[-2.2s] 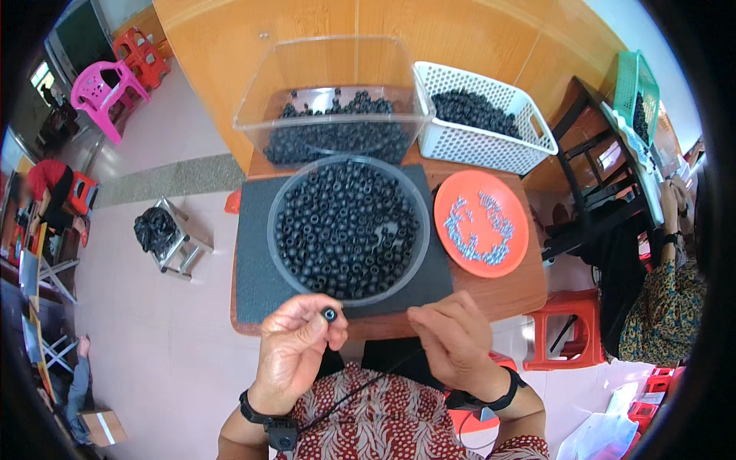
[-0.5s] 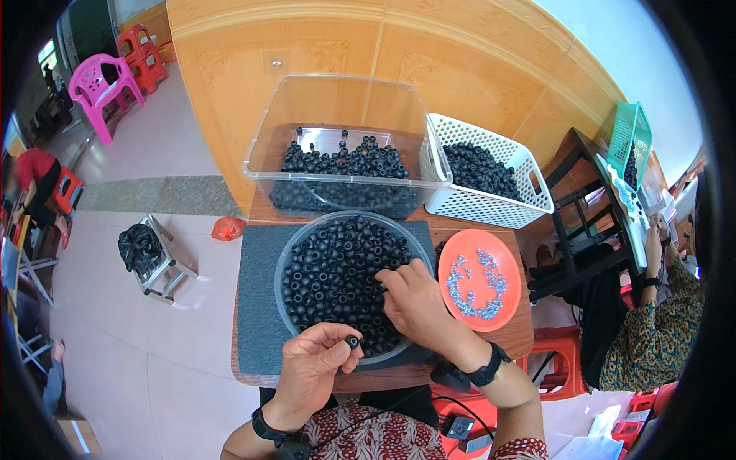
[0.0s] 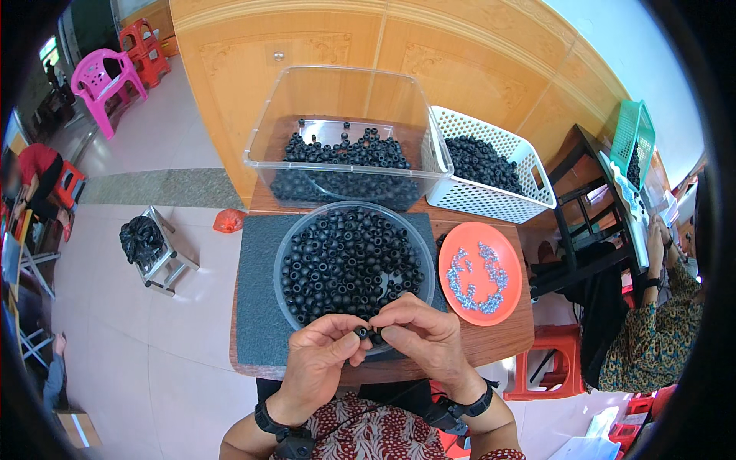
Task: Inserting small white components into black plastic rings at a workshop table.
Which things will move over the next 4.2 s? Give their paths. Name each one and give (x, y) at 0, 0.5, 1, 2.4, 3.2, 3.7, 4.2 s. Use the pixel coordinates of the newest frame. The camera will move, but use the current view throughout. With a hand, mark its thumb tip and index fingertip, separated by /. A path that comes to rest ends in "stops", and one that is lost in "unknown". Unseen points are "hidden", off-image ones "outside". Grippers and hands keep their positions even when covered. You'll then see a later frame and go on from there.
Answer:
black plastic ring: (361, 332) (373, 334) (377, 339) (392, 346) (411, 339) hidden hidden
left hand: (353, 335)/(360, 324) (367, 341)/(369, 324) (373, 344)/(378, 326) (376, 346)/(388, 344) (385, 340)/(389, 343) (392, 291)/(401, 278) (391, 293)/(392, 286)
right hand: (384, 335)/(374, 319) (385, 340)/(383, 323) (384, 348)/(384, 330) (389, 348)/(404, 332) (402, 337)/(425, 341) (490, 159)/(510, 152) (485, 273)/(486, 268)

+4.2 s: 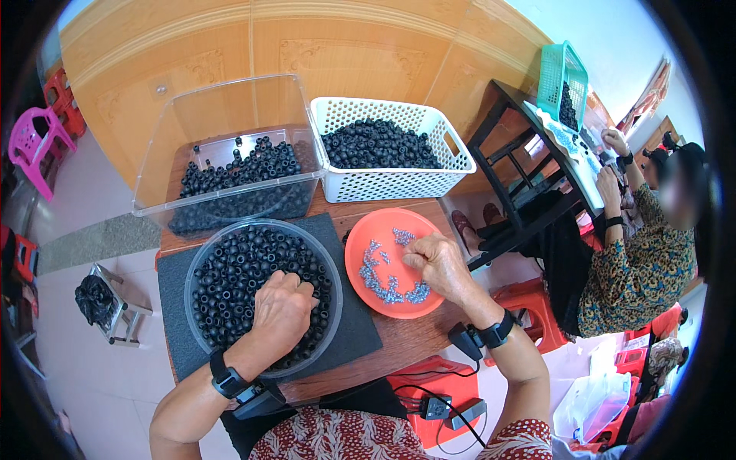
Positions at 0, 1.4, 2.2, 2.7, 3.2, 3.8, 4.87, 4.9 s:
left hand: (309, 303)/(308, 296) (302, 305)/(304, 295) (303, 306)/(306, 300) (282, 359)/(292, 343) (289, 362)/(294, 345) (275, 359)/(284, 349) (271, 354)/(284, 345) (271, 354)/(283, 344)
right hand: (408, 259)/(408, 254) (398, 272)/(401, 268) (371, 311)/(370, 298) (314, 356)/(308, 345) (302, 364)/(298, 352) (323, 312)/(318, 304) (300, 324)/(301, 321) (296, 333)/(297, 330)

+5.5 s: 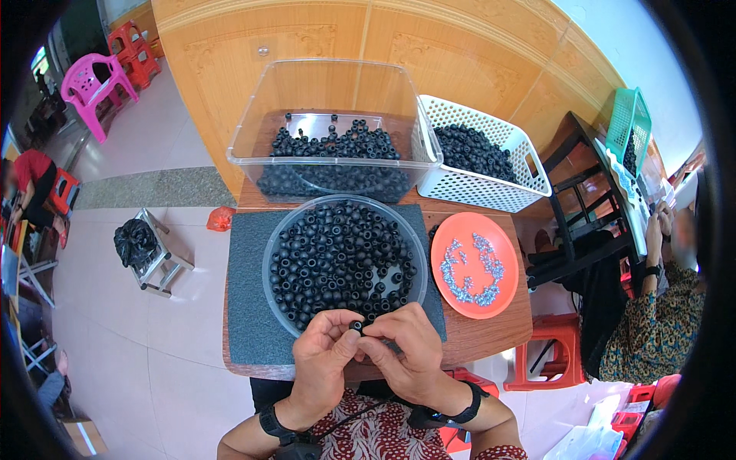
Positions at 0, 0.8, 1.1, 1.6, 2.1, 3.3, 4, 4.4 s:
black plastic ring: (357, 327) (370, 339) (371, 341) (378, 341) (379, 342) (391, 346) hidden hidden
left hand: (354, 329)/(356, 317) (368, 345)/(371, 327) (370, 346)/(374, 329) (374, 344)/(379, 330) (370, 340)/(376, 333) (383, 347)/(395, 340) (385, 360)/(396, 361) (373, 296)/(376, 286)
right hand: (364, 341)/(370, 330) (385, 343)/(384, 330) (386, 342)/(383, 331) (386, 345)/(383, 332) (369, 362)/(378, 324) (383, 354)/(394, 324) (388, 369)/(399, 352) (478, 209)/(494, 220)

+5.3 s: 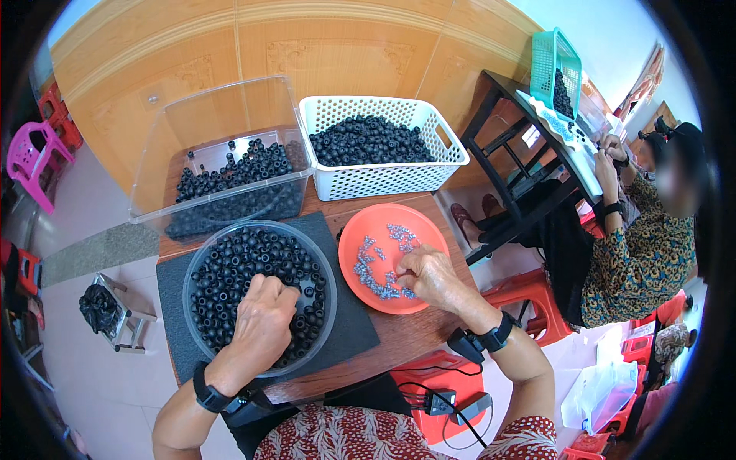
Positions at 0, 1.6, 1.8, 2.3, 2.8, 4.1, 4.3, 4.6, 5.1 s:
black plastic ring: hidden (285, 342) (286, 341) (292, 347) (289, 341) (275, 353) stops
left hand: (288, 309)/(294, 300) (274, 340)/(288, 329) (275, 339)/(289, 333) (287, 350)/(294, 334) (283, 344)/(290, 331) (268, 354)/(277, 344) (264, 354)/(275, 344) stops
right hand: (401, 283)/(403, 274) (309, 355)/(306, 346) (309, 353)/(308, 344) (303, 348)/(301, 337) (303, 352)/(302, 342) (326, 297)/(307, 293) (328, 291)/(312, 286) (313, 286)/(308, 281) (306, 295)/(302, 291)

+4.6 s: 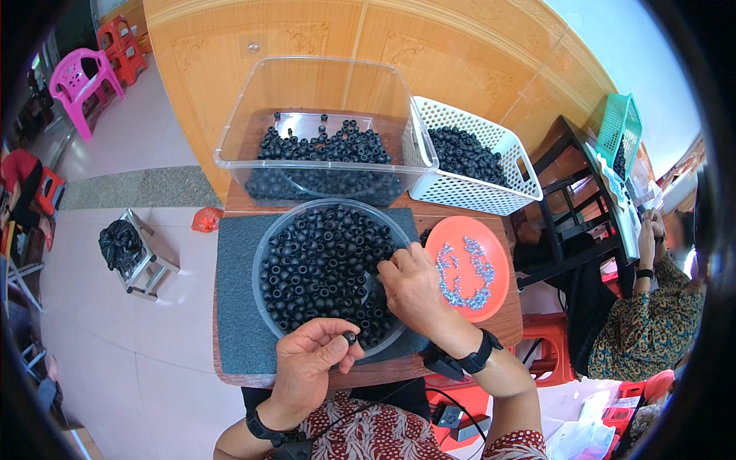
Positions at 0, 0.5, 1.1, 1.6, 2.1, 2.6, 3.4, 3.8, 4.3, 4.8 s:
black plastic ring: (350, 337) (346, 336) (353, 323) (353, 327) (353, 332) (367, 340) (370, 347) (371, 344) (379, 345) (373, 347)
left hand: (344, 337)/(351, 328) (339, 334)/(348, 326) (348, 326)/(354, 313) (348, 331)/(352, 314) (349, 337)/(351, 319) (363, 348)/(366, 328) (365, 351)/(370, 334) (368, 347)/(368, 333) (373, 347)/(375, 334) (364, 346)/(370, 339)
right hand: (387, 278)/(385, 272) (379, 285)/(379, 281) (363, 345)/(369, 337) (361, 352)/(362, 337) (365, 366)/(353, 344) (384, 346)/(387, 328) (386, 344)/(383, 333) (387, 347)/(385, 333) (392, 345)/(388, 331) (379, 362)/(385, 327)

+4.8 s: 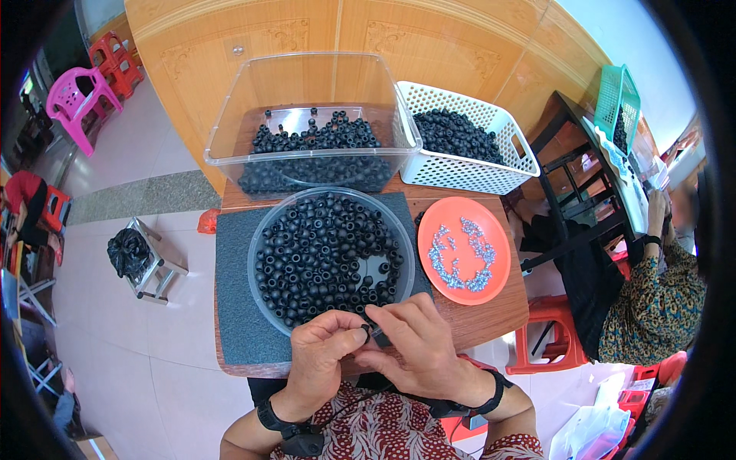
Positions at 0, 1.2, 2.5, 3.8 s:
black plastic ring: (367, 331) (389, 341) hidden hidden
left hand: (359, 330)/(365, 324) (381, 340)/(388, 342) (364, 280)/(368, 275) (356, 331)/(351, 312)
right hand: (374, 346)/(376, 310) (385, 346)/(405, 346) (440, 260)/(444, 255) (461, 275)/(458, 262)

